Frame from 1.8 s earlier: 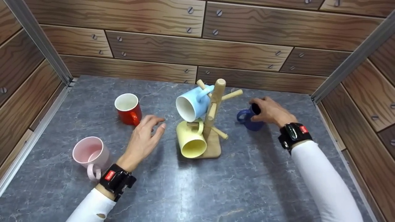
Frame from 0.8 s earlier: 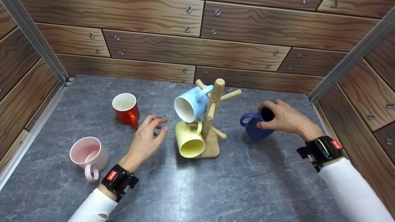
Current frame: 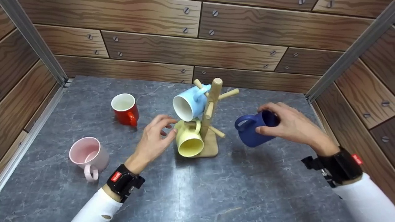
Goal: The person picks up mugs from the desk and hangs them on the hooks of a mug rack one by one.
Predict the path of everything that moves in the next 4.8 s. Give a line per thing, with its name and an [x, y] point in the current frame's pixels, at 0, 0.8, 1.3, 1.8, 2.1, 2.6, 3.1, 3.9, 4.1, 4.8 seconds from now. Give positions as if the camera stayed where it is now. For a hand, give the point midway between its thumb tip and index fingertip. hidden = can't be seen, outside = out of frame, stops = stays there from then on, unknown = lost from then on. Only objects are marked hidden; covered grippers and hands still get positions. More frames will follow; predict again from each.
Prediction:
dark blue mug: [256, 129] [243, 133] [237, 136] [224, 134] [221, 132] [218, 128] [215, 126] [211, 127] stops
left hand: [183, 128] [224, 145] [230, 145] [219, 145] [215, 144] [213, 138] [207, 136] [202, 135] [201, 135] [192, 124]
right hand: [261, 123] [252, 124] [247, 127] [236, 126] [232, 124] [229, 119] [225, 116] [224, 120] [226, 119] [235, 90]

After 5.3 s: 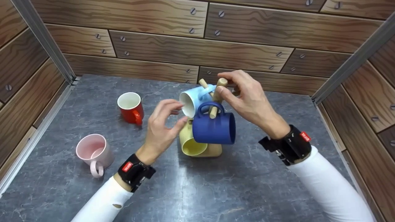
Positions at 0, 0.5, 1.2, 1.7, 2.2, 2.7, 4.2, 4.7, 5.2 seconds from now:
dark blue mug: [214, 127] [214, 127] [213, 120] [208, 114] [207, 109] [203, 106] stops
wooden mug rack: [217, 99] [218, 97] [220, 102] [223, 106] [223, 108] [219, 112] stops
left hand: [194, 115] [223, 120] [215, 107] [212, 96] [212, 91] [211, 86] [131, 109] [139, 103] [145, 100]
right hand: [224, 86] [224, 87] [229, 83] [233, 81] [236, 80] [235, 80] [276, 112] [275, 113] [275, 116]

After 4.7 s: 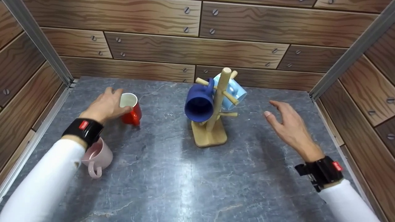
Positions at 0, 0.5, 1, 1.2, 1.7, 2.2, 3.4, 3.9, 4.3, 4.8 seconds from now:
red mug: [130, 110] [132, 112] [134, 113] [133, 113] [144, 110] [158, 120] [190, 146] [192, 149] [195, 142] [197, 137]
left hand: [136, 103] [142, 100] [145, 106] [145, 107] [154, 103] [166, 112] [195, 133] [198, 137] [194, 138] [194, 133]
right hand: [271, 110] [271, 113] [270, 115] [270, 116] [268, 118] [257, 127] [208, 149] [205, 153] [208, 147] [210, 141]

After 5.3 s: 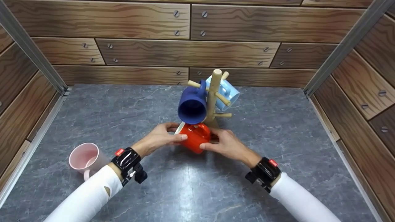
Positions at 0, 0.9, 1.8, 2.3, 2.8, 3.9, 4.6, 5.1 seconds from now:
left hand: [190, 134] [195, 134] [190, 132] [181, 127] [170, 128] [194, 86] [199, 85] [200, 85]
right hand: [207, 141] [212, 140] [216, 135] [223, 133] [231, 127] [243, 92] [223, 76] [222, 78]

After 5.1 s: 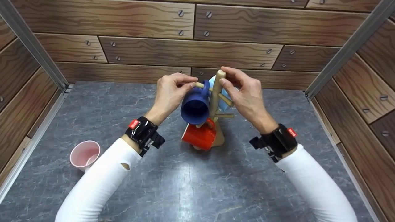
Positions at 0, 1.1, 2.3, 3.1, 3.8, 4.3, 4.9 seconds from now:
pink mug: [86, 155] [86, 155] [86, 155] [86, 155] [86, 155] [94, 163] [103, 158]
left hand: [203, 85] [203, 85] [210, 81] [165, 99] [129, 130] [120, 153] [121, 152]
right hand: [226, 78] [227, 78] [230, 82] [255, 86] [260, 94] [258, 94] [257, 95]

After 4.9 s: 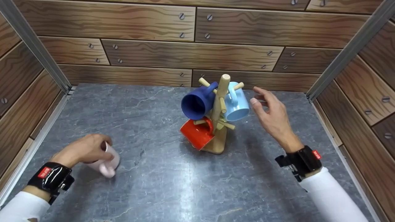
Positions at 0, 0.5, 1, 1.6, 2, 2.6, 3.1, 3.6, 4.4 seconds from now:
pink mug: [103, 158] [140, 143] [160, 143] [183, 147] [197, 146] [202, 146] [208, 141] [218, 131] [218, 127]
left hand: [122, 153] [149, 133] [165, 130] [185, 132] [197, 133] [204, 133] [204, 129] [205, 129] [207, 127]
right hand: [257, 97] [265, 100] [267, 108] [232, 141] [217, 148] [213, 149] [219, 145] [229, 139] [232, 133]

